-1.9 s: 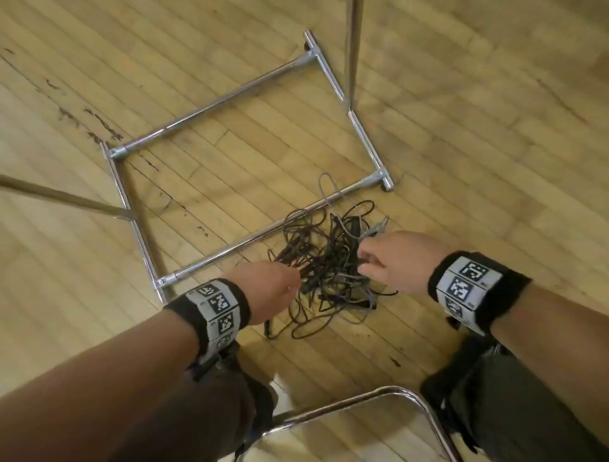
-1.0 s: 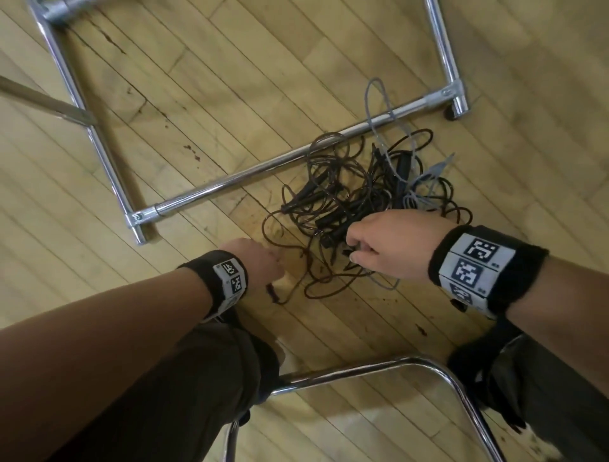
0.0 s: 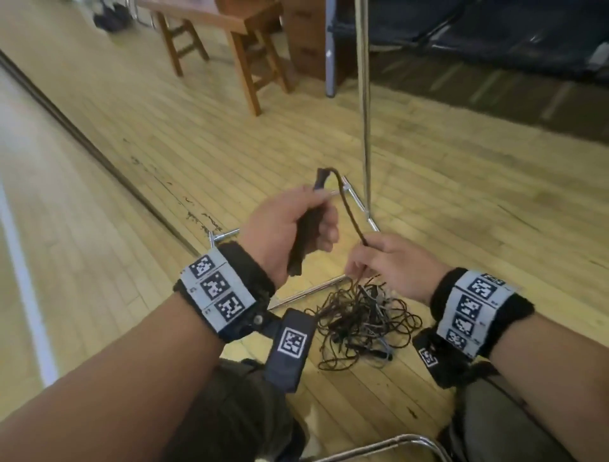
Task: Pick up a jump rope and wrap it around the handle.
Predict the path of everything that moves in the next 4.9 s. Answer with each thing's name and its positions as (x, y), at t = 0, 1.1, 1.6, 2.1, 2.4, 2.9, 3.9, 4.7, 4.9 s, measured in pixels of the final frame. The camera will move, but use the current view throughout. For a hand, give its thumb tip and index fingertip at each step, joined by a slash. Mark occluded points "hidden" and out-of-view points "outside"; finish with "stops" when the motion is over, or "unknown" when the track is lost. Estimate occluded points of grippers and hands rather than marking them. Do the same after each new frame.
brown jump rope with black handles: (324, 205) (329, 222) (316, 199) (322, 243) (315, 219) (312, 209) (313, 218) (330, 225) (318, 209)
left hand: (326, 199)/(326, 206) (340, 224)/(341, 214) (322, 194)/(325, 205) (285, 225)/(287, 236) (332, 215)/(341, 201) (300, 190)/(299, 204) (304, 195)/(306, 210) (336, 221)/(329, 237) (281, 187)/(278, 200)
right hand: (352, 249)/(350, 268) (343, 236)/(349, 249) (344, 232)/(353, 249) (392, 237)/(400, 250) (336, 224)/(335, 239) (366, 230)/(375, 244) (359, 234)/(365, 245) (351, 235)/(359, 245) (383, 235)/(389, 249)

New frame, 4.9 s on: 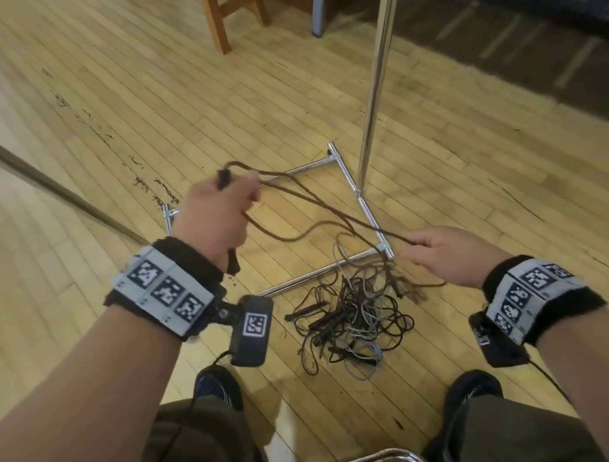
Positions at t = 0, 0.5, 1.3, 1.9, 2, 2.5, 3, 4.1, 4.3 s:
brown jump rope with black handles: (309, 205) (313, 237) (272, 224) (339, 250) (337, 245) (316, 228) (294, 228) (306, 244) (308, 248)
left hand: (256, 174)/(251, 196) (317, 220)/(323, 191) (191, 174)/(198, 177) (359, 253)/(351, 255) (352, 241)/(342, 253) (272, 185)/(277, 199) (236, 182)/(239, 175) (245, 186)/(250, 183) (301, 212)/(310, 196)
right hand: (398, 247)/(404, 265) (365, 250)/(372, 275) (415, 246)/(433, 269) (363, 245)/(373, 266) (362, 248)/(370, 268) (382, 238)/(395, 253) (402, 226)/(406, 245) (398, 256)/(409, 277) (361, 253)/(367, 274)

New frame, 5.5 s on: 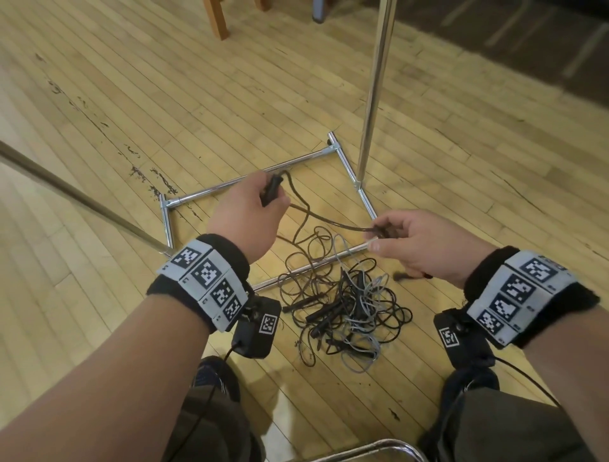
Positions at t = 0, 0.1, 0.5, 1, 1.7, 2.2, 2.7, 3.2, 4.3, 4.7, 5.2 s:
brown jump rope with black handles: (309, 233) (314, 236) (334, 230) (323, 234) (321, 236) (330, 241) (338, 244) (325, 240) (317, 240) (318, 235) (318, 240)
left hand: (285, 194)/(285, 199) (289, 210)/(295, 209) (345, 234)/(338, 234) (331, 228)/(326, 224) (308, 206)/(311, 207) (323, 234)/(336, 230) (332, 243)/(350, 234) (315, 217)/(312, 226) (294, 204)/(297, 213) (298, 208)/(302, 213) (294, 211)/(299, 215)
right hand: (370, 246)/(364, 242) (376, 248)/(361, 235) (362, 248)/(351, 231) (372, 239)/(362, 242) (374, 228)/(374, 249) (363, 246)/(365, 261) (362, 243)/(351, 241) (389, 210)/(366, 219) (371, 213)/(360, 227) (381, 198)/(380, 198) (378, 218)/(385, 207)

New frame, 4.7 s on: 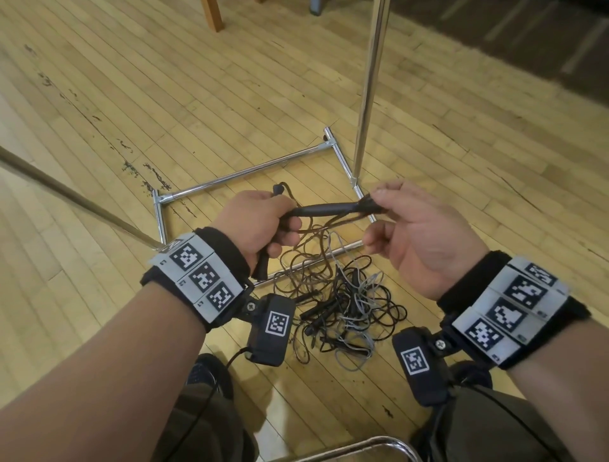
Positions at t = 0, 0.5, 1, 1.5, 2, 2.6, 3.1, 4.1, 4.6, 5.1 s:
brown jump rope with black handles: (309, 233) (310, 238) (310, 239) (334, 247) (315, 234) (317, 244) (308, 280) (321, 230) (327, 227) (302, 244)
left hand: (289, 206)/(294, 211) (286, 208)/(291, 212) (301, 209)/(305, 217) (340, 263)/(348, 259) (302, 218)/(304, 213) (325, 248)/(335, 237) (338, 263)/(337, 258) (273, 152)/(268, 182) (324, 160)/(317, 203) (260, 133)/(284, 156)
right hand: (373, 195)/(373, 196) (370, 216)/(378, 205) (367, 213)/(359, 204) (351, 228)/(359, 208) (406, 185)/(414, 183) (360, 247)/(357, 233) (337, 240)/(328, 247) (423, 302)/(400, 256) (339, 249)/(319, 248) (303, 219)/(294, 255)

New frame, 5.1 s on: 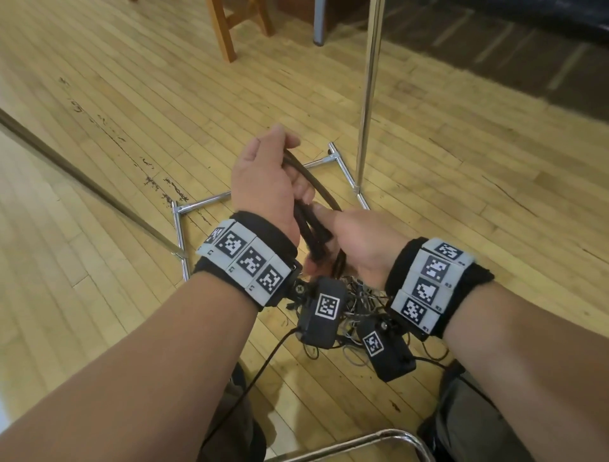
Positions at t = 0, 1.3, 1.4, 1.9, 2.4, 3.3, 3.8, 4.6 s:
brown jump rope with black handles: (312, 224) (351, 250) (346, 251) (359, 245) (347, 234) (385, 274) (320, 223) (334, 212)
left hand: (279, 135)/(298, 152) (345, 275)/(338, 265) (335, 274)/(332, 265) (351, 263)/(336, 263) (354, 245)/(327, 255) (379, 283)/(363, 281) (310, 231)/(301, 238) (332, 228)/(325, 233)
right hand: (313, 205)/(305, 237) (361, 241)/(356, 248) (355, 244)/(354, 252) (374, 234)/(372, 238) (368, 228)/(365, 242) (369, 229)/(376, 234) (354, 253)/(371, 268) (350, 229)/(352, 258)

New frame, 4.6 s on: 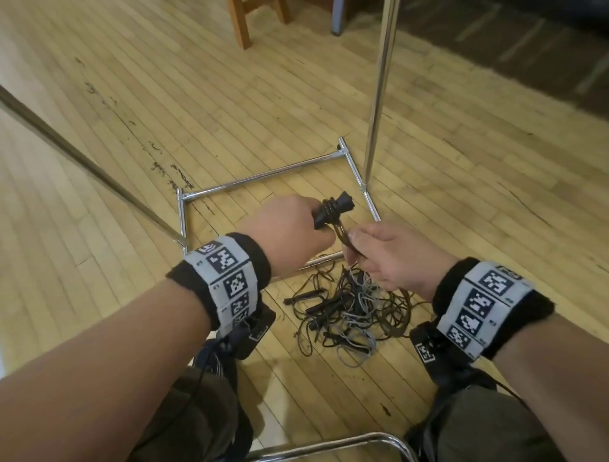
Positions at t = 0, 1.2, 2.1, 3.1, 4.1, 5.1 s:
brown jump rope with black handles: (332, 211) (346, 244) (333, 206) (350, 291) (362, 234) (338, 217)
left hand: (329, 228)/(320, 234) (333, 237)/(335, 220) (335, 205)/(337, 224) (333, 311)/(335, 289) (355, 261)/(355, 260) (359, 238)/(340, 242)
right hand: (348, 230)/(348, 260) (349, 220)/(351, 234) (344, 218)/(359, 235) (353, 268)/(371, 271) (353, 247)/(350, 270) (353, 245)/(360, 259)

